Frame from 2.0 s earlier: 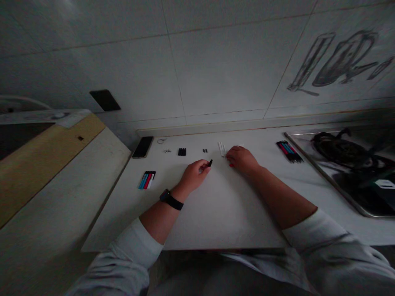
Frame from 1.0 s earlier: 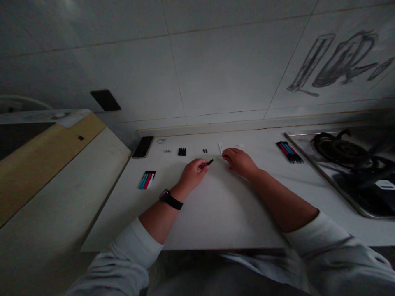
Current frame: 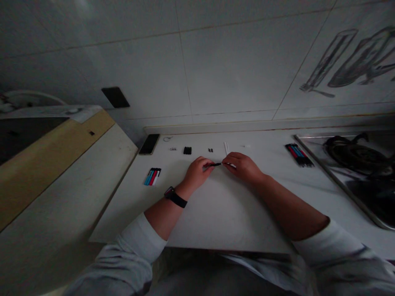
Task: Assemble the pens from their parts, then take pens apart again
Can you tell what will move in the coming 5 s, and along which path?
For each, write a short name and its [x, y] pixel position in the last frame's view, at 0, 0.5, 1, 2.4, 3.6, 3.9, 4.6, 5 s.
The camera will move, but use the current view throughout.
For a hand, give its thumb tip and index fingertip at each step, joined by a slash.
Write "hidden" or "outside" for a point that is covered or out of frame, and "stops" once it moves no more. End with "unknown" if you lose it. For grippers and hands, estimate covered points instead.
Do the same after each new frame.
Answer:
red pen barrel: hidden [250, 166] [241, 168] [230, 164] stops
right hand: [225, 164]/[222, 166] [223, 170]/[216, 166] [243, 164]/[242, 162] [229, 165]/[227, 165] stops

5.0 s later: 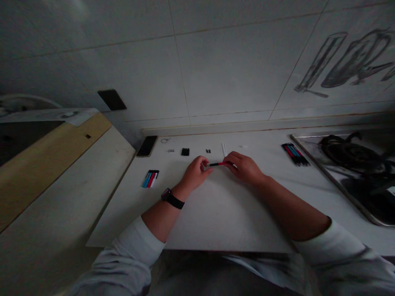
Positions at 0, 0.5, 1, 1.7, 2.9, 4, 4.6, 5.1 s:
red pen barrel: [226, 164] [227, 163] [226, 164] [227, 157] [244, 148] hidden hidden hidden
black pen grip section: [214, 164] [215, 165] [214, 166] [214, 162] [239, 159] hidden hidden hidden
left hand: [211, 169]/[208, 164] [210, 166]/[209, 169] [210, 165]/[210, 173] [208, 164]/[211, 167] [210, 165]/[214, 172] stops
right hand: [226, 164]/[223, 164] [227, 165]/[223, 165] [226, 165]/[222, 164] [228, 159]/[228, 157] [247, 142]/[249, 138] unknown

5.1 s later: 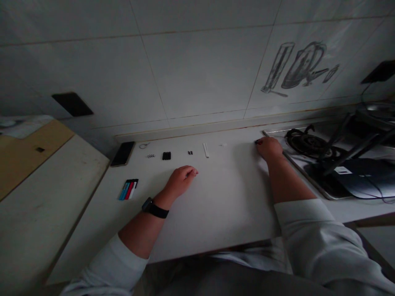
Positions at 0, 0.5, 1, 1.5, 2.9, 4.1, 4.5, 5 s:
white pen barrel: [133, 189] [133, 189] [133, 189] [133, 189] [192, 178] [185, 164] [188, 165] [190, 164]
left hand: [195, 171]/[197, 176] [195, 172]/[197, 177] [196, 173]/[198, 176] [171, 163]/[171, 161] [194, 180]/[196, 178] [189, 167]/[187, 167] [191, 170]/[190, 168] [191, 170]/[191, 169]
right hand: [260, 145]/[259, 144] [260, 145]/[258, 143] [244, 140]/[243, 138] [208, 175]/[207, 177] [202, 178]/[199, 176] [230, 145]/[228, 141] [229, 146]/[227, 143] [232, 142]/[231, 142]

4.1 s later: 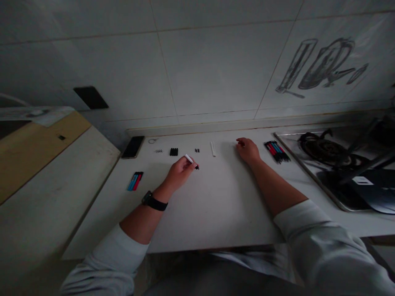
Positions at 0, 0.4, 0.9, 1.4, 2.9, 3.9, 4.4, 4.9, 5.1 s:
white pen barrel: [191, 161] [194, 162] [196, 161] [202, 165] [227, 151] [224, 159] [234, 164] stops
small white clicker piece: hidden [235, 144] [238, 144] [209, 158] hidden hidden hidden hidden hidden
left hand: [196, 164]/[194, 164] [197, 167]/[196, 166] [197, 168]/[197, 167] [200, 171]/[201, 170] [196, 166]/[200, 164] [194, 167]/[196, 169] [168, 155]/[167, 149] [164, 156]/[163, 149] [164, 156]/[164, 150]
right hand: [238, 146]/[237, 141] [237, 147]/[235, 144] [240, 142]/[240, 142] [214, 159]/[211, 160] [221, 153]/[217, 150] [220, 160]/[217, 159] [194, 162]/[191, 158] [183, 156]/[178, 150] [183, 156]/[177, 152]

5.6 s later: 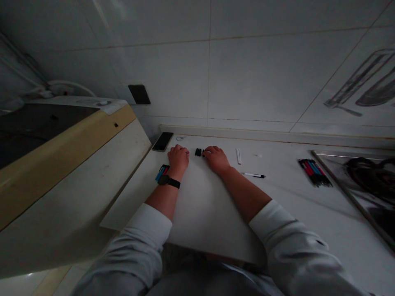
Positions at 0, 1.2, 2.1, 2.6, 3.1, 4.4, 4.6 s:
silver pen tip: [186, 150] [219, 159] [223, 170] stops
black pen grip section: [204, 153] [235, 167] [230, 170] stops
left hand: [187, 154]/[188, 154] [218, 160]/[216, 160] [224, 172]/[221, 170] [224, 173]/[222, 171] [223, 171]/[220, 170] [223, 172]/[223, 171] [223, 171]/[223, 175]
right hand: [207, 157]/[202, 154] [232, 165]/[231, 166] [233, 172]/[231, 169] [234, 174]/[230, 172] [232, 174]/[231, 168] [234, 173]/[231, 172] [234, 173]/[231, 172]

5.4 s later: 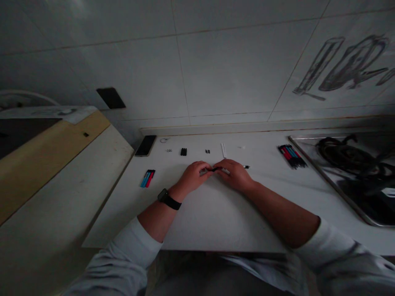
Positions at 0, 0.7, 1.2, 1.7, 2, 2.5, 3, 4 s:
black pen grip section: [212, 169] [207, 162] [207, 163] [209, 165] stops
small pen spring: [209, 151] [210, 152] [213, 152] [215, 157] [216, 164] hidden hidden hidden
left hand: [212, 173]/[212, 172] [207, 167]/[208, 165] [207, 167]/[207, 166] [208, 168]/[208, 167] stops
right hand: [217, 171]/[213, 168] [214, 152]/[210, 151] [215, 153]/[214, 154] [218, 157]/[215, 158] [218, 163]/[216, 164] [217, 166]/[214, 168] [232, 153]/[228, 151] [232, 160]/[228, 160]

